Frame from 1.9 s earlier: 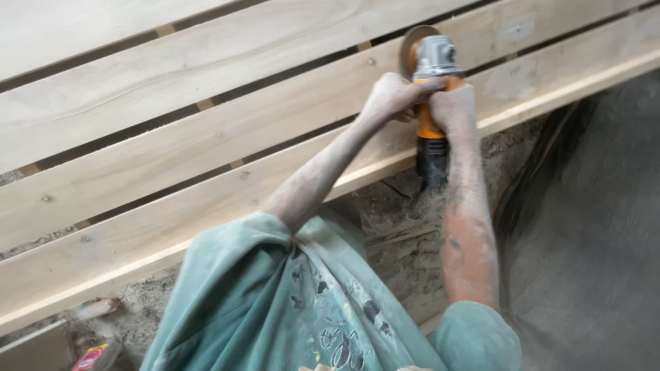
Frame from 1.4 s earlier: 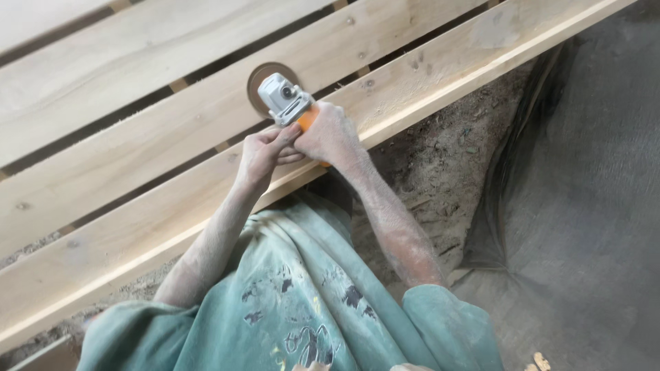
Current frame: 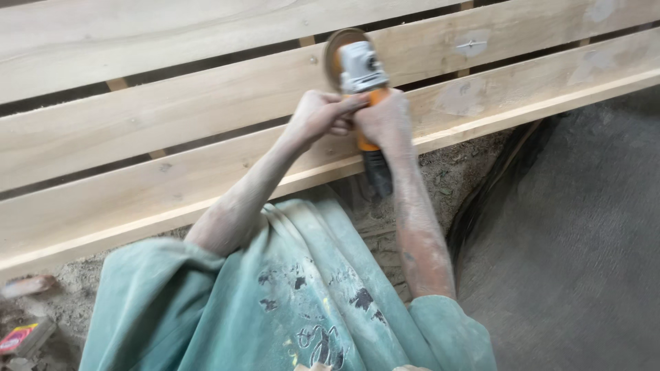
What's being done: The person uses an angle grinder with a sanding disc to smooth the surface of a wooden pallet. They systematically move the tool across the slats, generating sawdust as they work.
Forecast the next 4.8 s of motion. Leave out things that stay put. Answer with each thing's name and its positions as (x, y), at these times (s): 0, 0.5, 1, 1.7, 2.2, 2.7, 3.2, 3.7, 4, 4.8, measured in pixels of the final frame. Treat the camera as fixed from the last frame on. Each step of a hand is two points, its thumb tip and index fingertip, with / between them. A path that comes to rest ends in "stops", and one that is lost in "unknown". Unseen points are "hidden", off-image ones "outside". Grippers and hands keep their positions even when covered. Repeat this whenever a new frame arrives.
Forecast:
orange corded angle grinder with sanding disc: (365, 95) (339, 82) (498, 46) (436, 89) (356, 111) (506, 81) (546, 60) (442, 92) (518, 84) (491, 64)
left hand: (359, 101)/(352, 118) (331, 92)/(333, 110) (503, 49)/(476, 74) (436, 95)/(414, 115) (360, 128)/(357, 138) (521, 90)/(498, 107) (561, 57)/(523, 77) (448, 103)/(439, 114) (527, 94)/(505, 108) (495, 74)/(475, 89)
right hand: (356, 113)/(366, 108) (327, 106)/(339, 97) (488, 65)/(486, 56) (429, 106)/(433, 99) (349, 131)/(361, 118) (494, 105)/(502, 88) (538, 68)/(536, 63) (434, 115)/(443, 100) (504, 103)/(510, 90) (486, 84)/(493, 76)

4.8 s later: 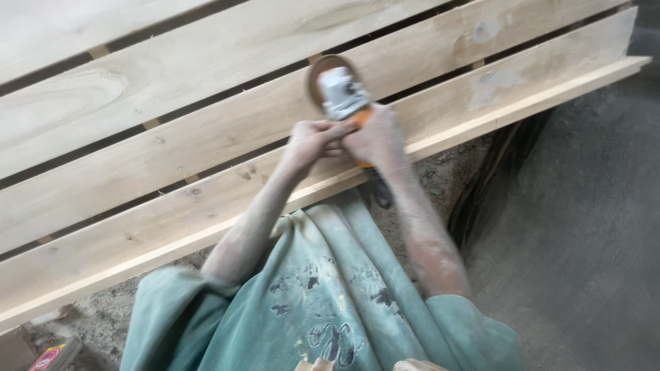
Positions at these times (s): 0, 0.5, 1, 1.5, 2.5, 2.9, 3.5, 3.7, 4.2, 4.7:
orange corded angle grinder with sanding disc: (351, 113) (323, 107) (503, 47) (459, 78) (330, 140) (413, 118) (570, 51) (604, 32) (459, 85) (538, 57)
left hand: (348, 127)/(345, 137) (321, 119)/(324, 129) (509, 46)/(480, 68) (459, 78)/(438, 103) (337, 159)/(337, 162) (421, 135)/(411, 146) (590, 63)/(559, 86) (623, 39)/(588, 62) (474, 101)/(464, 111) (555, 75)/(530, 94)
right hand: (346, 135)/(358, 123) (319, 131)/(333, 116) (494, 62)/(496, 52) (452, 94)/(456, 87) (330, 169)/(343, 142) (400, 139)/(418, 123) (559, 69)/(574, 55) (586, 48)/(594, 38) (452, 110)/(467, 85) (523, 83)/(540, 62)

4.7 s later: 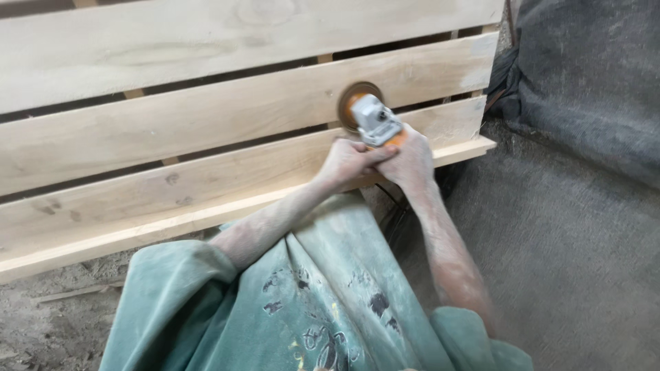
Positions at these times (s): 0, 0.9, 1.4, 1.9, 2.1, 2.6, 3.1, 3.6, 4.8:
orange corded angle grinder with sanding disc: (384, 132) (293, 142) (431, 123) (484, 115) (431, 108) (344, 97) (475, 78) (484, 67) (471, 77)
left hand: (391, 154)/(379, 164) (301, 163)/(306, 165) (439, 145)/(423, 156) (495, 123)/(468, 135) (439, 125)/(424, 136) (350, 114)/(346, 128) (486, 89)/(461, 108) (490, 80)/(469, 94) (479, 98)/(459, 108)
right hand: (370, 154)/(387, 137) (289, 173)/(311, 148) (419, 145)/(433, 131) (470, 122)/(477, 118) (422, 128)/(428, 121) (333, 122)/(354, 110) (461, 98)/(474, 92) (470, 91)/(486, 84) (456, 107)/(475, 99)

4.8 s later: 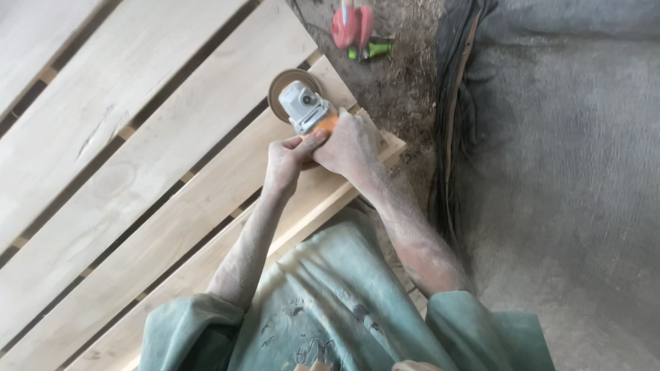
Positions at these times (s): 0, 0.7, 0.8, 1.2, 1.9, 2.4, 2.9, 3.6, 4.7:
orange corded angle grinder with sanding disc: (313, 116) (351, 99) (337, 109) (347, 122) (352, 129) (297, 132) (319, 121) (293, 156) (324, 132)
left hand: (322, 140)/(327, 145) (350, 121)/(350, 127) (342, 122)/(344, 127) (350, 142)/(351, 149) (355, 147)/(355, 151) (302, 151)/(310, 158) (323, 138)/(329, 144) (294, 172)/(303, 178) (322, 137)/(324, 141)
right hand: (316, 151)/(338, 127) (341, 132)/(364, 119) (334, 140)/(357, 120) (342, 154)/(365, 136) (345, 156)/(361, 142) (302, 162)/(318, 139) (323, 148)/(332, 130) (296, 172)/(303, 157) (318, 140)/(323, 125)

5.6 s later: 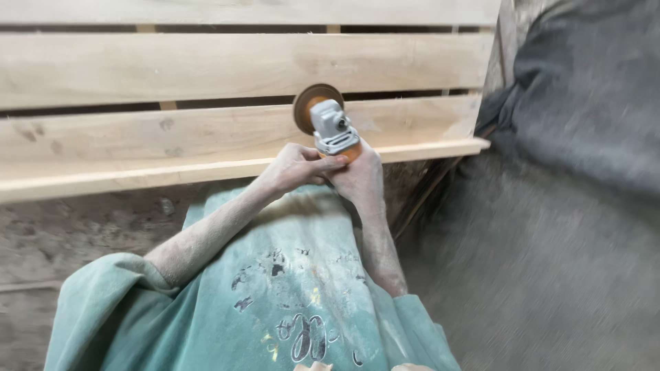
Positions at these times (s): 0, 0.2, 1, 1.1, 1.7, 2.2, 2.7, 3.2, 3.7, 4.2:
orange corded angle grinder with sanding disc: (336, 140) (381, 133) (238, 167) (186, 191) outside outside outside outside outside outside
left hand: (339, 164)/(333, 168) (379, 161)/(371, 155) (274, 234)/(268, 199) (224, 262)/(222, 222) outside outside outside outside outside outside
right hand: (320, 162)/(336, 143) (362, 152)/(378, 136) (219, 188)/(217, 161) (158, 204)/(155, 178) outside outside outside outside outside outside

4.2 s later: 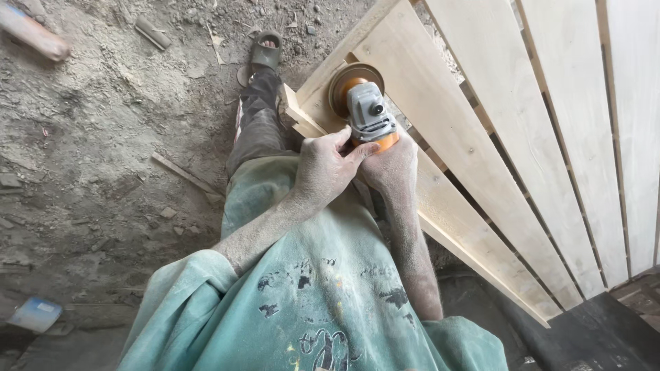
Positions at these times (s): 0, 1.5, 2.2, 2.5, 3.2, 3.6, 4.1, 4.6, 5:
orange corded angle grinder with sanding disc: (372, 126) (377, 137) (369, 143) (355, 137) (358, 135) (380, 144) (403, 155) (463, 198) (438, 169)
left hand: (372, 149)/(356, 148) (378, 156)/(358, 144) (374, 164)/(360, 159) (358, 159)/(348, 144) (362, 159)/(352, 148) (383, 167)/(373, 163) (402, 178)/(395, 169) (466, 217)/(456, 212) (439, 191)/(430, 186)
right hand: (357, 142)/(367, 132) (359, 150)/(372, 137) (353, 155)/(367, 137) (340, 154)/(358, 134) (345, 151)/(364, 138) (368, 159)/(378, 143) (390, 169)/(403, 154) (450, 209)/(452, 201) (422, 182)/(429, 175)

